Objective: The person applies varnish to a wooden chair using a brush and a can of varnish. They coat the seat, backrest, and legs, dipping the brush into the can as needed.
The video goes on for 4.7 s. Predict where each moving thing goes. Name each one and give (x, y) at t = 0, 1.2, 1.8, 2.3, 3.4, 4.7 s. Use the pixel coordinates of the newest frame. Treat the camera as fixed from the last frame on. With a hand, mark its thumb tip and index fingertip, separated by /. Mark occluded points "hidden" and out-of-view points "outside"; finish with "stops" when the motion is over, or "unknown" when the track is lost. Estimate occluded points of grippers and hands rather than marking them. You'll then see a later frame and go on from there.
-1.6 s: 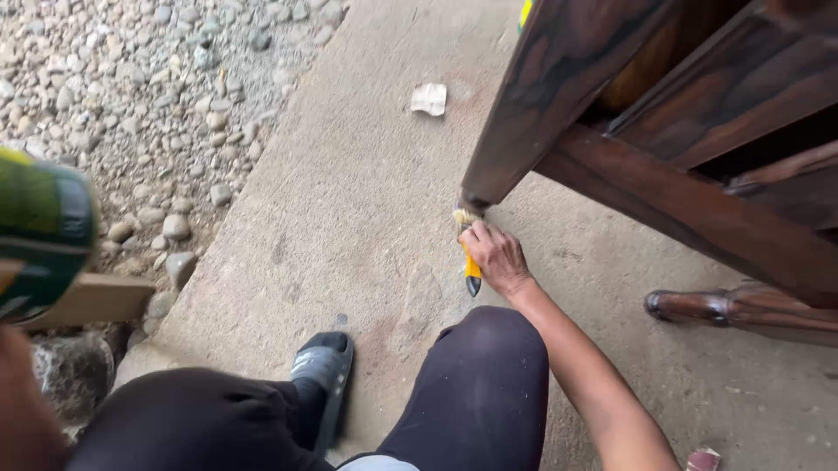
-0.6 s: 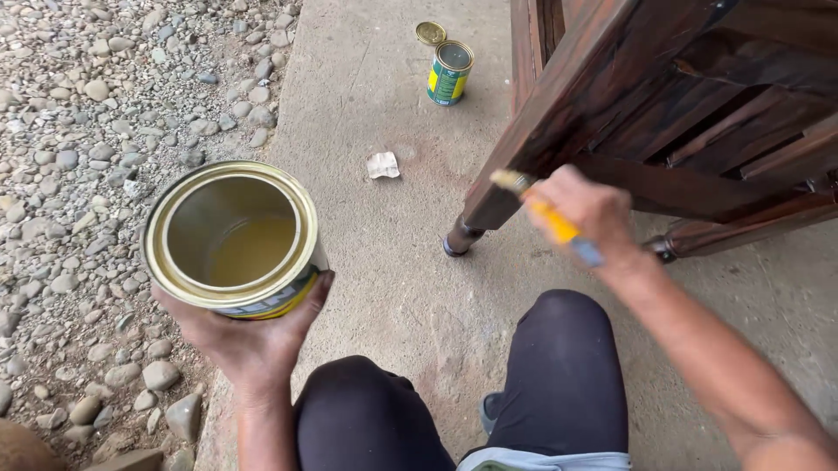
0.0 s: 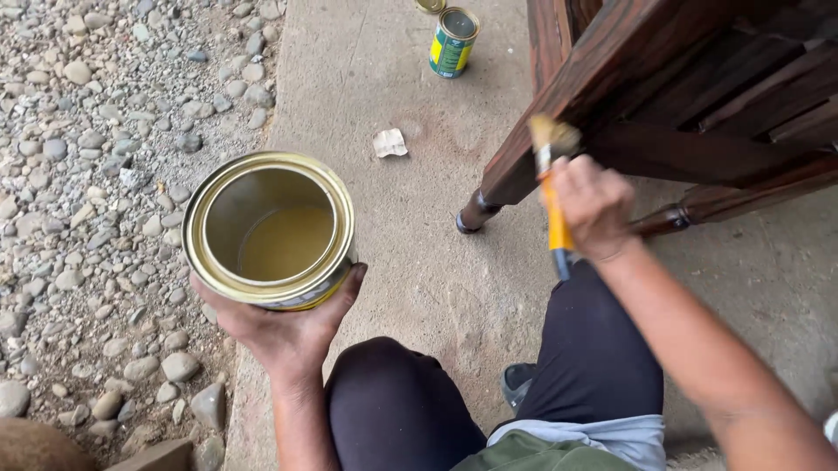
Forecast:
large open green varnish can: (271, 233) (288, 222) (439, 204) (452, 211) (436, 210) (440, 196)
paintbrush with yellow handle: (555, 196) (730, 173) outside (769, 86) (739, 88) (672, 122)
left hand: (356, 276)/(221, 250) (363, 257)/(312, 198) (479, 257)/(415, 167) (493, 253)/(417, 172) (477, 249)/(400, 173) (476, 228)/(403, 163)
right hand: (549, 179)/(560, 162) (685, 144)/(684, 152) outside (748, 48)/(739, 58) (727, 51)/(714, 57) (647, 94)/(638, 100)

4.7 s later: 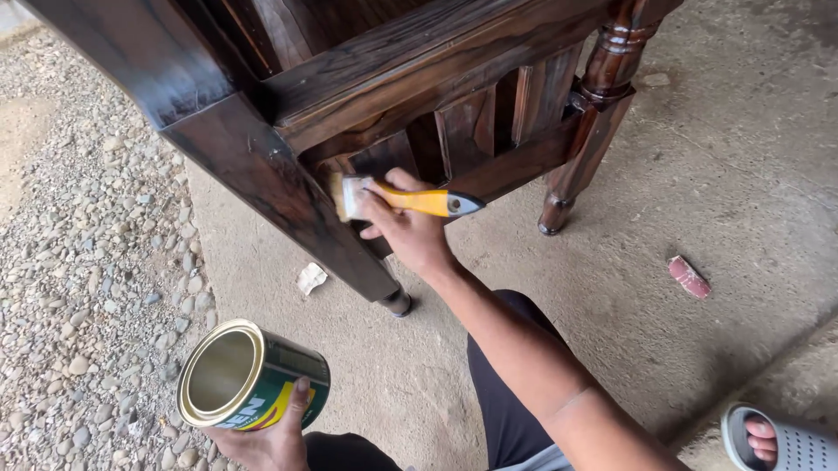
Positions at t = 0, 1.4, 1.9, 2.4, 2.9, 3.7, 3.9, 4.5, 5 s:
large open green varnish can: (253, 378) (244, 391) (242, 395) (244, 394) (225, 410) (214, 408) (213, 410) (225, 404) (235, 404)
paintbrush with yellow handle: (406, 200) (423, 202) (429, 237) (434, 222) (383, 235) (377, 207) (377, 234) (405, 227) (412, 206)
left hand: (302, 380)/(207, 376) (301, 392)/(204, 397) (299, 397)/(202, 396) (302, 400)/(210, 400) (280, 415)/(194, 410) (273, 410)/(181, 415) (270, 409)/(179, 415) (280, 409)/(186, 414) (293, 407)/(196, 410)
right hand: (364, 201)/(369, 203) (396, 188)/(406, 182) (412, 217)/(416, 209) (412, 204)/(427, 205) (355, 206)/(356, 194) (356, 186)/(365, 175) (365, 206)/(371, 196) (385, 228)/(401, 227) (403, 215)/(415, 215)

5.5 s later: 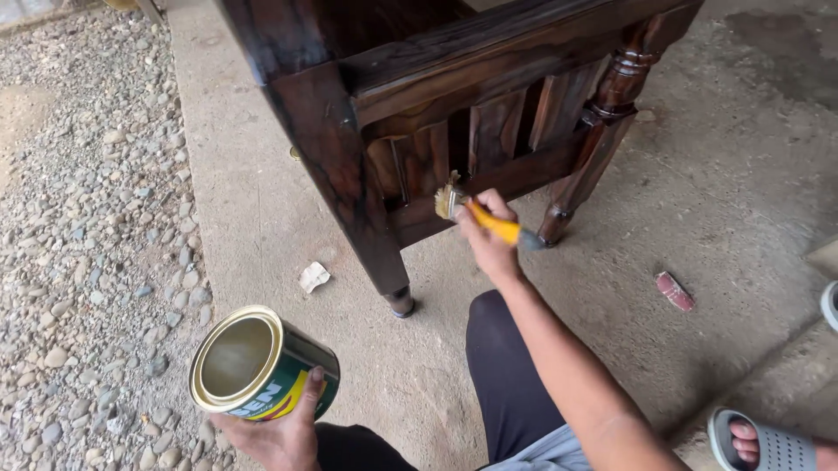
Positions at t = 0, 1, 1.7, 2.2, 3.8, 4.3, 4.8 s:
large open green varnish can: (264, 366) (256, 370) (259, 372) (255, 372) (282, 340) (290, 334) (298, 329)
paintbrush with yellow handle: (488, 220) (468, 184) (479, 205) (470, 173) (539, 189) (593, 159) (593, 170)
left hand: (315, 376)/(222, 370) (308, 376)/(214, 367) (315, 377)/(217, 372) (309, 378)/(216, 374) (320, 338)/(242, 344) unknown
right hand: (462, 208)/(474, 212) (467, 175)/(482, 176) (460, 198)/(474, 174) (458, 157)/(470, 145) (512, 194)/(511, 181) (572, 149)/(588, 125) (559, 172)/(563, 146)

